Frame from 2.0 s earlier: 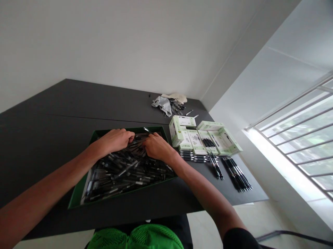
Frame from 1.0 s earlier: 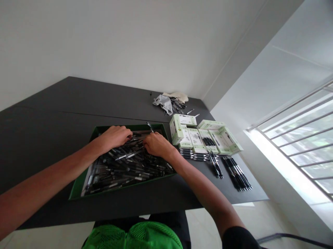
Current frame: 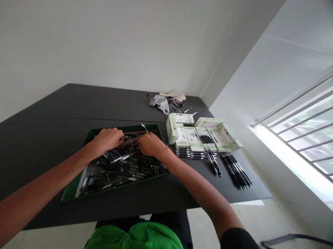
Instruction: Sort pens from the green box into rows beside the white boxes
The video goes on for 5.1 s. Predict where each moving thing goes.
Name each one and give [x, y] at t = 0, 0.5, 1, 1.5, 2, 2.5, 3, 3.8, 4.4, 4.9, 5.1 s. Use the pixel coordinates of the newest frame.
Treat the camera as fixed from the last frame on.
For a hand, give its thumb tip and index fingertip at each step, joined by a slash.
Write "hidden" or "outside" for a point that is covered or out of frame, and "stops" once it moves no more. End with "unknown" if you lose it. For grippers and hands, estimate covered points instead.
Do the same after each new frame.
left hand: [121, 140]/[121, 142] [121, 140]/[120, 144] [124, 140]/[122, 142] [132, 129]/[131, 129] [135, 125]/[134, 127] [131, 126]/[135, 124] [130, 128]/[134, 127] [135, 141]/[139, 144] [136, 147]/[143, 150] stops
right hand: [141, 144]/[141, 146] [141, 145]/[140, 146] [141, 144]/[140, 145] [134, 132]/[134, 130] [134, 126]/[134, 126] [193, 114]/[191, 114] [191, 137]/[192, 135] [190, 121]/[193, 126] [205, 94]/[201, 106] [200, 92]/[196, 106] [198, 94]/[195, 106]

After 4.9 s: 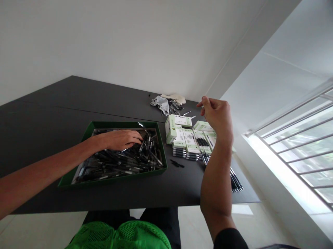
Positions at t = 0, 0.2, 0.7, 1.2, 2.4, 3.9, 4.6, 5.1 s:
left hand: [135, 143]/[142, 147] [134, 143]/[142, 147] [138, 140]/[145, 142] [136, 146]/[150, 147] [138, 142]/[142, 144] [131, 152]/[133, 151] [125, 156]/[134, 139] [126, 163]/[141, 144]
right hand: [201, 94]/[196, 107] [199, 96]/[195, 108] [200, 98]/[194, 108] [185, 103]/[184, 113] [149, 131]/[141, 130] [149, 132]/[143, 130] [146, 133]/[143, 132] [145, 133]/[143, 132]

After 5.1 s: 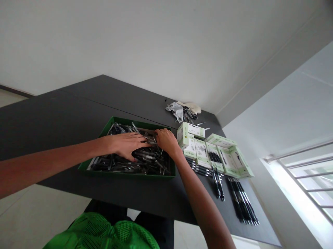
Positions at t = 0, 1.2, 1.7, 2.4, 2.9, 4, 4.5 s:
left hand: [135, 161]/[152, 146] [126, 140]/[113, 152] [126, 146]/[118, 155] [126, 149]/[117, 157] [126, 148]/[118, 155] unknown
right hand: [158, 135]/[155, 134] [139, 154]/[134, 159] [136, 154]/[136, 157] [132, 152]/[135, 153] [138, 153]/[139, 153] [197, 145]/[195, 147] [144, 155]/[141, 157]

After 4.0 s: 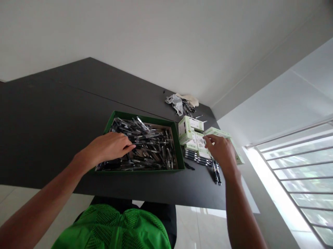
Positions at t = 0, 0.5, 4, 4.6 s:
right hand: [202, 139]/[199, 141] [153, 151]/[148, 152] [156, 154]/[150, 157] [141, 147]/[140, 147]

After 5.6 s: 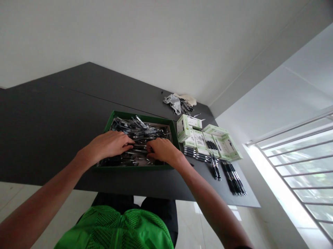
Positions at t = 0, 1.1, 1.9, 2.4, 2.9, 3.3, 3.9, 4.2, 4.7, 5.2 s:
left hand: [131, 146]/[134, 146] [132, 145]/[133, 146] [128, 144]/[132, 147] [130, 145]/[132, 145] [130, 145]/[131, 146] [129, 145]/[131, 146] [130, 145]/[132, 146] [129, 146]/[131, 147] [134, 142]/[140, 137] [153, 160]/[161, 159]
right hand: [148, 156]/[149, 152] [144, 153]/[141, 154] [127, 155]/[125, 156] [148, 152]/[144, 154] [167, 151]/[163, 151] [171, 147]/[168, 149] [165, 152]/[159, 154] [165, 147]/[165, 152] [159, 150]/[157, 154] [175, 138]/[166, 140]

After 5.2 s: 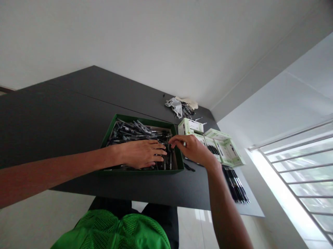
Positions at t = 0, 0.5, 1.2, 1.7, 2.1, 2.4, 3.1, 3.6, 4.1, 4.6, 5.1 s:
left hand: [154, 164]/[162, 164] [155, 162]/[151, 164] [150, 167]/[152, 163] [147, 167]/[154, 162] [147, 167]/[153, 162] [148, 166]/[153, 162] [148, 166]/[154, 162] [161, 151]/[163, 149] [153, 130]/[157, 130] [148, 129]/[152, 128] [145, 131]/[153, 132]
right hand: [176, 142]/[168, 144] [180, 149]/[171, 150] [174, 132]/[167, 135] [182, 134]/[176, 134] [182, 134]/[176, 133] [181, 134]/[175, 134] [180, 135]/[173, 135] stops

